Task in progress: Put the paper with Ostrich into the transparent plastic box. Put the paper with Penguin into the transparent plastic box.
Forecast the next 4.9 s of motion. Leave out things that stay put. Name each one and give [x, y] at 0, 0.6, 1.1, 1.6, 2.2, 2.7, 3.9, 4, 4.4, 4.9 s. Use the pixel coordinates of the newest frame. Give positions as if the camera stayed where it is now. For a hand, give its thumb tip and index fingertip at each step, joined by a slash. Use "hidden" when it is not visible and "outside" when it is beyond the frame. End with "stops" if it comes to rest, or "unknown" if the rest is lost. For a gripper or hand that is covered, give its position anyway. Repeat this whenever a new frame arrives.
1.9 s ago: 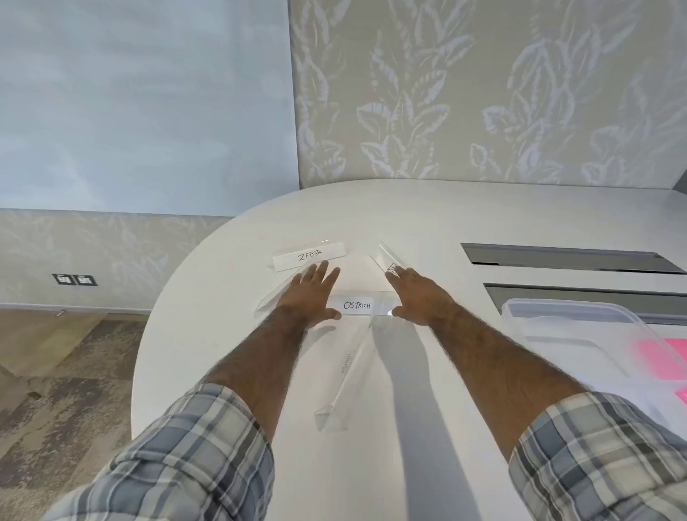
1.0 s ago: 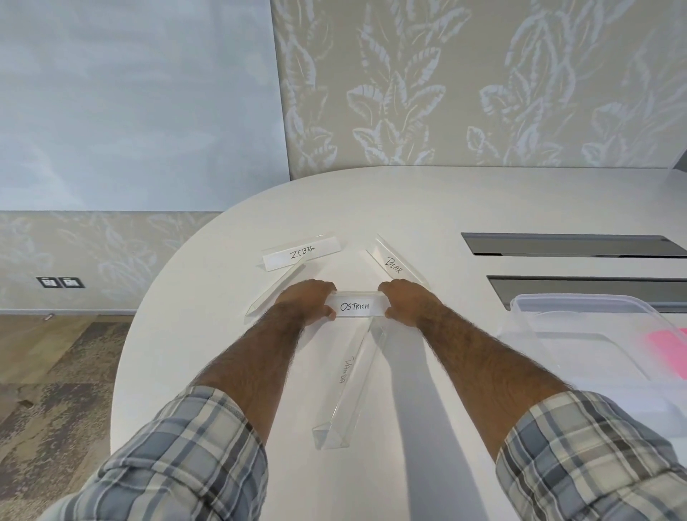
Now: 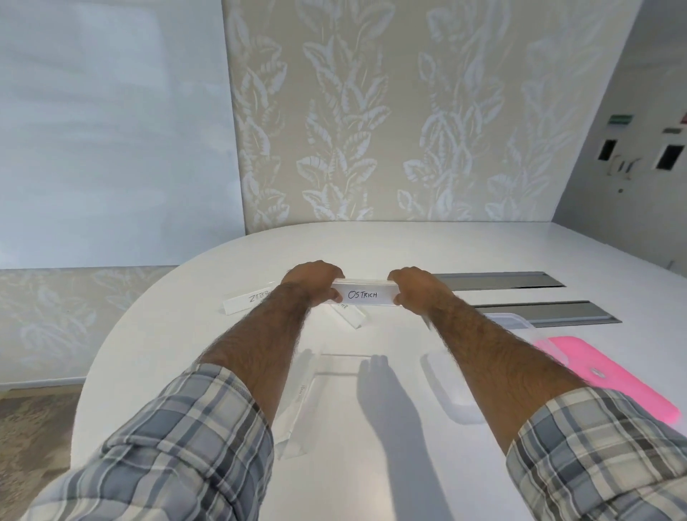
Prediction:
Ostrich paper name card: [365, 292] [479, 299] [504, 324] [492, 335] [486, 351] [486, 352] stops
left hand: [340, 297]/[345, 280] [452, 306]/[450, 290] [484, 329]/[480, 315] [472, 337]/[465, 316] [461, 350]/[458, 338] [456, 347]/[453, 337] [420, 293]/[398, 260] [402, 293]/[380, 260] [293, 296]/[276, 263] [219, 310]/[213, 284]
right hand: [403, 298]/[398, 284] [509, 302]/[494, 285] [517, 339]/[508, 316] [507, 346]/[502, 331] [500, 363]/[488, 341] [498, 360]/[488, 340] [451, 296]/[449, 257] [437, 293]/[436, 254] [347, 289]/[354, 248] [271, 298]/[289, 263]

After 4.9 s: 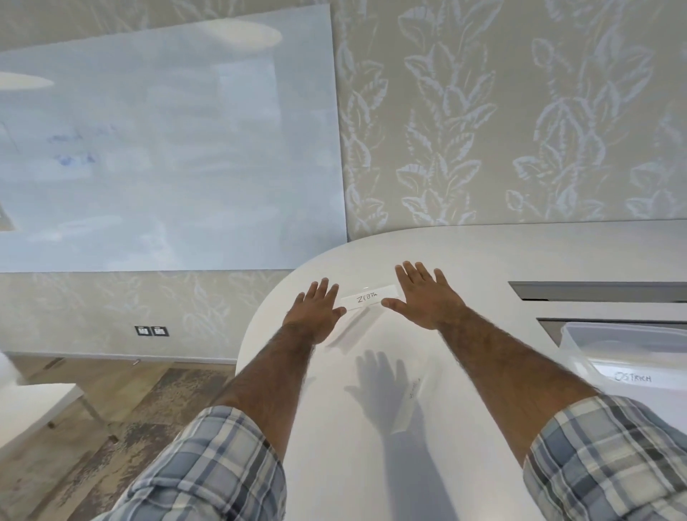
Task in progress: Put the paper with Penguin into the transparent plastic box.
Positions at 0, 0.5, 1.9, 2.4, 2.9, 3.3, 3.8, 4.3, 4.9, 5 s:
Penguin paper name card: [350, 325] [350, 325] [388, 333] [385, 334] [388, 330] [409, 311] [540, 312] [671, 340] [684, 377] [683, 380]
left hand: [340, 306]/[333, 283] [362, 328]/[348, 321] [366, 326]/[376, 298] [362, 339]/[367, 322] [362, 333]/[369, 320] [384, 318]/[390, 302] [506, 323]/[505, 300] [628, 347]/[618, 321] [631, 379]/[621, 351] [629, 380]/[618, 354]
right hand: [386, 298]/[401, 265] [383, 308]/[398, 282] [409, 325]/[393, 314] [409, 341]/[409, 324] [416, 334]/[414, 317] [445, 318]/[442, 301] [585, 323]/[568, 293] outside outside outside

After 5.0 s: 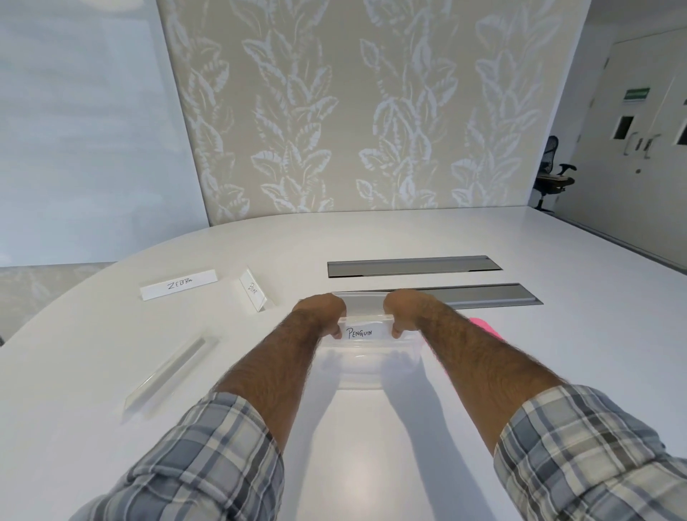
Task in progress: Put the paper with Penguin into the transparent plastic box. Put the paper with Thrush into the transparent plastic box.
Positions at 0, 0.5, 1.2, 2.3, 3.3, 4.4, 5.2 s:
Penguin paper name card: [366, 330] [369, 346] [367, 351] stops
Thrush paper name card: [166, 373] [166, 373] [166, 373] [166, 373] [166, 373] [176, 363] [187, 348]
left hand: [335, 335]/[341, 314] [341, 346]/[340, 333] [339, 355]/[339, 342] [333, 279]/[330, 269] [147, 347]/[126, 323] [163, 389]/[148, 384] [155, 371]/[155, 353]
right hand: [398, 333]/[391, 308] [399, 348]/[399, 330] [400, 350]/[398, 338] [349, 289]/[363, 266] [191, 321]/[202, 282] [202, 362]/[191, 324] [217, 331]/[210, 322]

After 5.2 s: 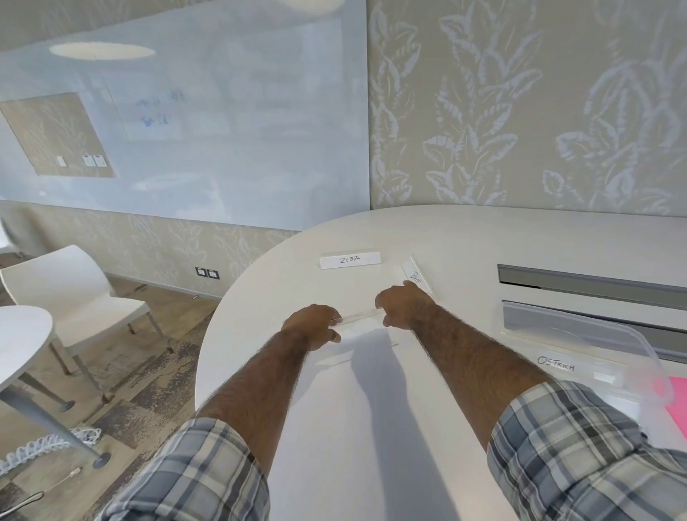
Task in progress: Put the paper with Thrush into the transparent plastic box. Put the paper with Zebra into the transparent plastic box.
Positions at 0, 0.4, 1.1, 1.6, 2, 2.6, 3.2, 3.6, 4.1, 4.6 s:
Thrush paper name card: [360, 323] [402, 310] [551, 321] [583, 335] [581, 333] [570, 339] [564, 351] [565, 356] [563, 357] hidden
left hand: [337, 337]/[337, 321] [373, 321]/[376, 302] [507, 321]/[517, 302] [536, 330]/[551, 315] [532, 332]/[545, 320] [525, 331]/[541, 326] [521, 339]/[535, 334] [524, 346]/[533, 335] [514, 301]/[512, 286] [376, 249]/[369, 223]
right hand: [390, 316]/[383, 305] [442, 303]/[433, 295] [617, 321]/[603, 311] [653, 347]/[639, 335] [637, 351]/[625, 338] [633, 344]/[626, 345] [624, 350]/[614, 354] [624, 349]/[610, 355] [556, 311]/[567, 292] [424, 258]/[442, 218]

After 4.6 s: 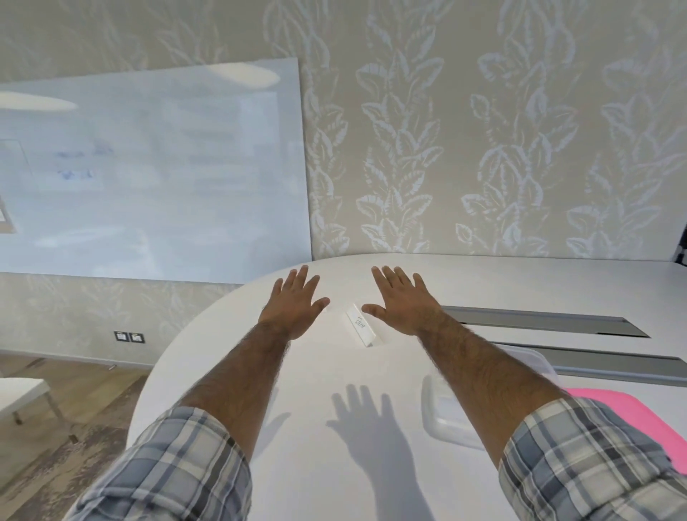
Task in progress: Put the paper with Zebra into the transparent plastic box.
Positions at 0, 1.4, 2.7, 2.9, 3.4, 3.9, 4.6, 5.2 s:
Zebra paper name card: [295, 311] [295, 311] [302, 314] [301, 318] [300, 303] [337, 280] [454, 301] [482, 347]
left hand: [323, 297]/[315, 274] [267, 302]/[267, 291] [274, 316]/[282, 308] [273, 316]/[281, 309] [268, 300]/[279, 291] [298, 278]/[311, 269] [422, 305]/[433, 291] [458, 348]/[466, 333]
right hand: [366, 303]/[378, 267] [308, 296]/[318, 277] [317, 314]/[316, 294] [317, 312]/[315, 297] [318, 300]/[319, 293] [360, 280]/[359, 268] [505, 302]/[493, 291] [543, 354]/[531, 337]

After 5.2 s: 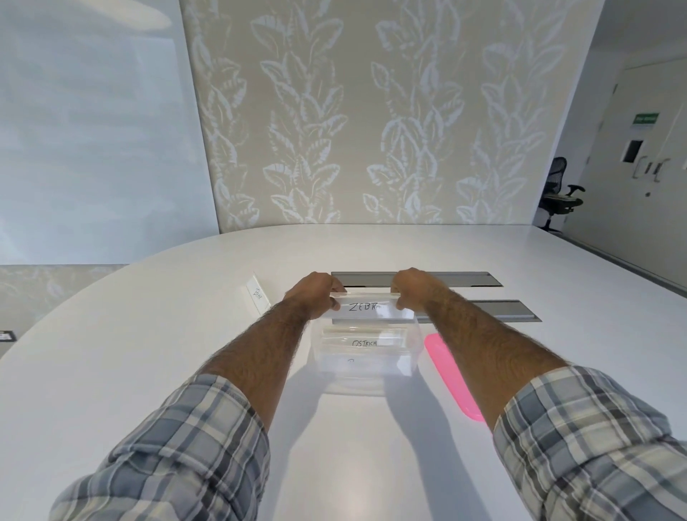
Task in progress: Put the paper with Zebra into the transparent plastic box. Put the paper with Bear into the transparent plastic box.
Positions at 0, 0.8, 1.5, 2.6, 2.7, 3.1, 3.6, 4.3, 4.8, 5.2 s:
Zebra paper name card: [365, 306] [365, 339] [369, 357] [360, 352] stops
left hand: [333, 308]/[342, 293] [331, 336]/[342, 324] [335, 340]/[345, 333] [295, 294]/[297, 276] [281, 288]/[281, 270] [220, 271]/[226, 251] [210, 276]/[220, 258] [240, 284]/[258, 271] [243, 292]/[253, 283] [236, 296]/[250, 286]
right hand: [404, 306]/[398, 293] [401, 339]/[396, 327] [408, 340]/[407, 340] [347, 296]/[368, 289] [335, 290]/[356, 280] [280, 269]/[305, 264] [249, 274]/[270, 269] [258, 296]/[277, 296] [268, 305]/[278, 300] [272, 304]/[277, 296]

